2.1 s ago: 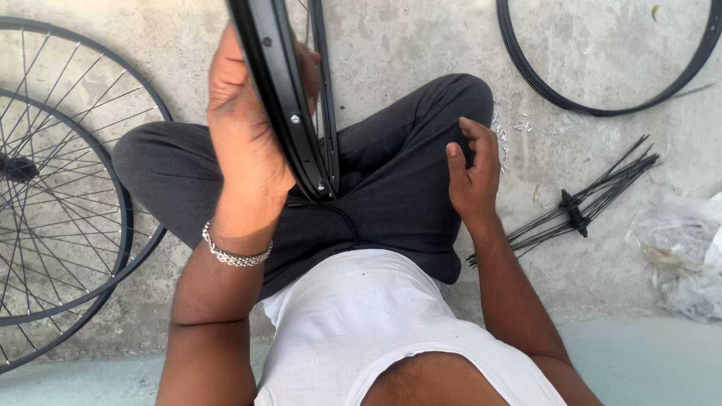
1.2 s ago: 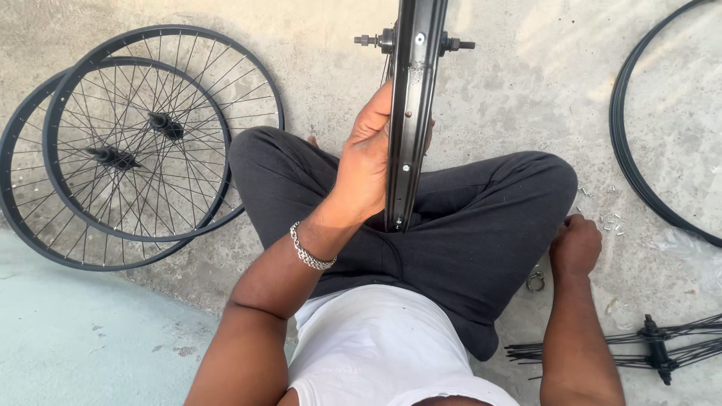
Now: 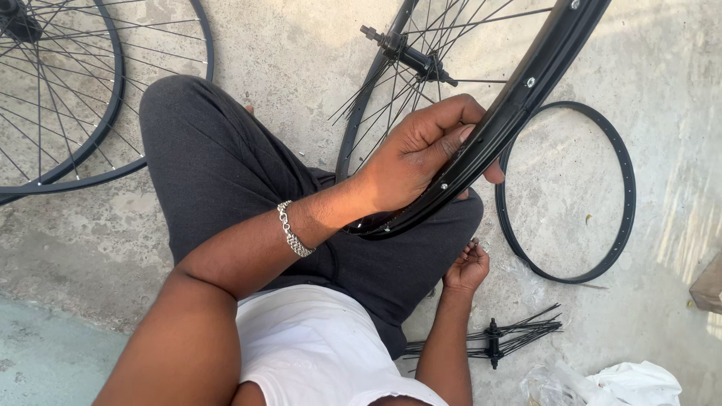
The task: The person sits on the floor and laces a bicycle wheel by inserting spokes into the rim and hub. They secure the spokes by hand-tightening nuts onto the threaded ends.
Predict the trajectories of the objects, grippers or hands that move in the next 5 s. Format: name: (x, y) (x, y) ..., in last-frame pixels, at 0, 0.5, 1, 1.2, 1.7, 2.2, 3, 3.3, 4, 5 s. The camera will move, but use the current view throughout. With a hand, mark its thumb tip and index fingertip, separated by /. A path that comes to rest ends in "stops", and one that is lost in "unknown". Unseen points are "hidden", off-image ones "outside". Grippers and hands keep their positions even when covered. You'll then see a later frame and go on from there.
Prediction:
black partly laced bicycle wheel: (463, 96) (455, 90) (469, 103) (468, 102) (464, 98) (460, 99) (457, 92) (449, 101) (417, 94) (419, 86)
small silver spoke nut: hidden hidden (516, 213) (525, 200) (498, 173) (495, 172) (461, 171) (452, 160) (480, 163) (501, 150)
left hand: (472, 133)/(489, 146) (509, 149)/(513, 164) (496, 155)/(496, 172) (493, 157)/(499, 170) (491, 158)/(498, 175) (490, 161)/(501, 172) (452, 156)/(472, 172) (448, 150)/(473, 157) (455, 153)/(498, 159) (472, 139)/(527, 113)
right hand: (479, 245)/(476, 241) (476, 239)/(473, 230) (525, 221)/(518, 216) (515, 201)/(530, 204) (495, 177)/(516, 171) (492, 181)/(514, 170) (458, 178)/(479, 177) (447, 165)/(464, 160) (485, 198)/(496, 186) (504, 195)/(507, 177)

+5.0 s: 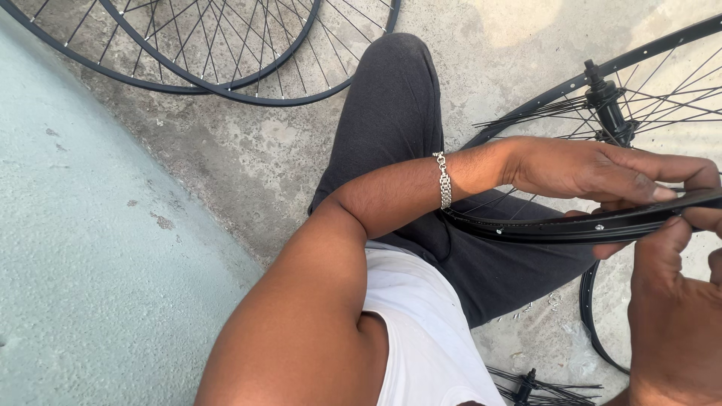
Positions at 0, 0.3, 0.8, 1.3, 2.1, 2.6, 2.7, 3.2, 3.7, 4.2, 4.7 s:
black partly laced bicycle wheel: (609, 130) (610, 130) (614, 126) (614, 122) (613, 117) (605, 118) (608, 118) (608, 115) (609, 115) (611, 116) (605, 121)
small silver spoke nut: (681, 214) (692, 220) hidden hidden (708, 210) (698, 211) (698, 210) (697, 205) (700, 207) (704, 210) hidden
left hand: (662, 193)/(718, 190) (664, 198)/outside (676, 186)/outside (675, 187)/outside (680, 189)/outside (674, 186)/outside (681, 187)/outside (674, 185)/outside (684, 194)/outside (675, 186)/outside (679, 192)/outside
right hand: (669, 256)/(675, 241) (676, 244)/(673, 243) (684, 220)/(659, 231) (680, 214)/(670, 226) (686, 218)/(656, 241) (683, 211)/(660, 222) (693, 204)/(665, 220) (689, 199)/(647, 211) (684, 211)/(663, 221) (688, 210)/(658, 231) (675, 214)/(654, 236)

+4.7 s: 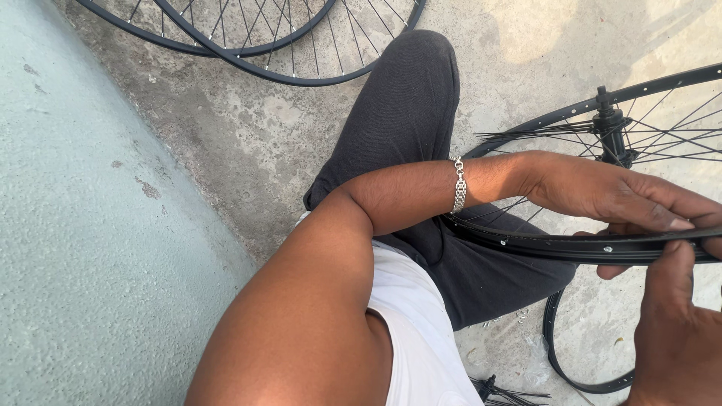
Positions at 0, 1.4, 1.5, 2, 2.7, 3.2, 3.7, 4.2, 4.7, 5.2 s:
black partly laced bicycle wheel: (611, 147) (589, 141) (596, 144) (609, 162) (601, 170) (588, 163) (579, 152) stops
small silver spoke nut: hidden (654, 222) (647, 223) (634, 237) hidden hidden hidden hidden hidden hidden
small silver spoke nut: hidden hidden hidden hidden hidden hidden (445, 293) (484, 289) (536, 285) (559, 242)
left hand: (673, 222)/outside (644, 203)/(692, 202) (630, 201)/(663, 206) (510, 218)/(525, 208) (485, 244)/(492, 234) (569, 237)/(567, 235) (560, 220)/(559, 234) (557, 218)/(559, 232) (558, 215)/(560, 230) (560, 223)/(561, 235)
right hand: (665, 241)/(639, 260) (527, 266)/(522, 277) (446, 282)/(439, 272) (575, 299)/(558, 275) (625, 247)/(632, 249) (618, 221)/(618, 236) (442, 292)/(435, 283) (425, 302)/(423, 296) (538, 290)/(541, 278) (555, 242)/(565, 251)

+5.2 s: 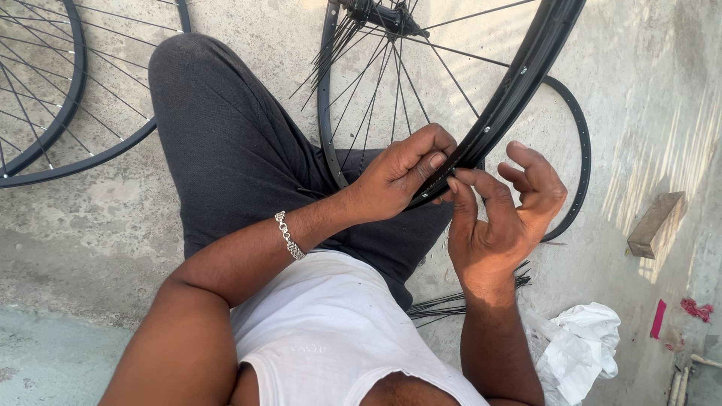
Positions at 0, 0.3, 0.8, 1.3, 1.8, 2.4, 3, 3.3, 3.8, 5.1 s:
black partly laced bicycle wheel: (429, 68) (426, 70) (425, 69) (422, 70) (419, 68) (425, 63) (408, 40) (408, 39) (407, 43) (404, 47)
small silver spoke nut: (453, 171) (449, 176) (447, 176) (441, 180) (440, 178) (442, 177) (457, 170) (457, 173) (464, 169) (452, 175)
left hand: (443, 155)/(453, 162) (442, 158)/(452, 165) (440, 161)/(454, 164) (436, 164)/(471, 165) (434, 166)/(457, 169) (435, 166)/(452, 171) (454, 157)/(477, 161) (457, 155)/(489, 148) (457, 154)/(481, 152) (443, 162)/(458, 170)
right hand: (450, 174)/(462, 180) (447, 176)/(458, 181) (444, 175)/(455, 181) (448, 179)/(452, 177) (439, 180)/(451, 177) (441, 181)/(453, 176) (468, 187)/(482, 197) (472, 190)/(477, 192) (475, 194)/(484, 192) (471, 196)/(479, 197)

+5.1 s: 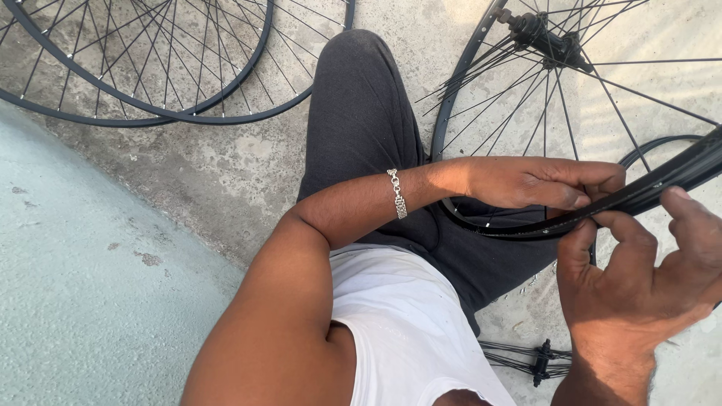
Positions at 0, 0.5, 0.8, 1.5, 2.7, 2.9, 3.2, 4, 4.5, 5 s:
black partly laced bicycle wheel: (570, 85) (573, 91) (570, 90) (596, 92) (596, 111) (593, 109) (599, 110) (597, 109) (590, 115) (583, 114)
left hand: (585, 203)/(599, 217) (594, 201)/(615, 210) (596, 197)/(604, 211) (625, 191)/(657, 187) (499, 61)/(490, 47) (496, 55)/(491, 46) (499, 55)/(493, 56) (498, 65)/(498, 75) (518, 87)/(494, 105) (514, 64)/(506, 72)
right hand: (610, 245)/(620, 249) (605, 231)/(623, 239) (596, 235)/(632, 231) (453, 210)/(462, 205) (524, 179)/(522, 188) (529, 167)/(525, 175) (531, 168)/(527, 177) (526, 169)/(524, 176) (519, 164)/(517, 167) (513, 169)/(509, 194)

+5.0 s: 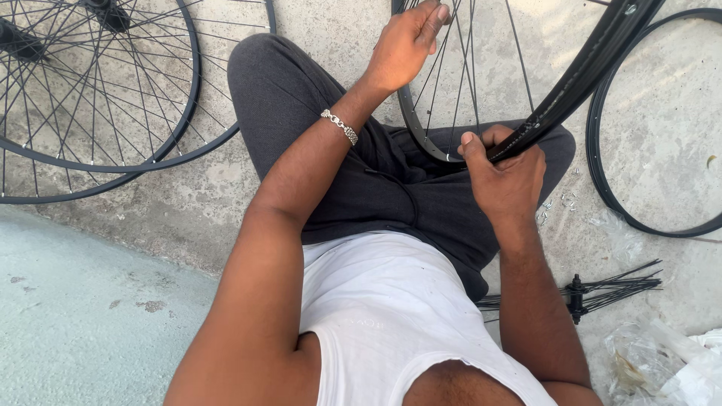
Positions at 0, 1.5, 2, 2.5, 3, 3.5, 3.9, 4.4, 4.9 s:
black partly laced bicycle wheel: (519, 56) (512, 65) (508, 67) (510, 65) (515, 63) (515, 26) (578, 88) (599, 53) (607, 63)
right hand: (466, 136)/(471, 161) (476, 134)/(477, 163) (474, 136)/(474, 162) (478, 135)/(477, 159) (482, 139)/(483, 153) (469, 170)/(492, 163) (556, 233)/(565, 225) (511, 245)/(510, 239) (503, 249)/(510, 240)

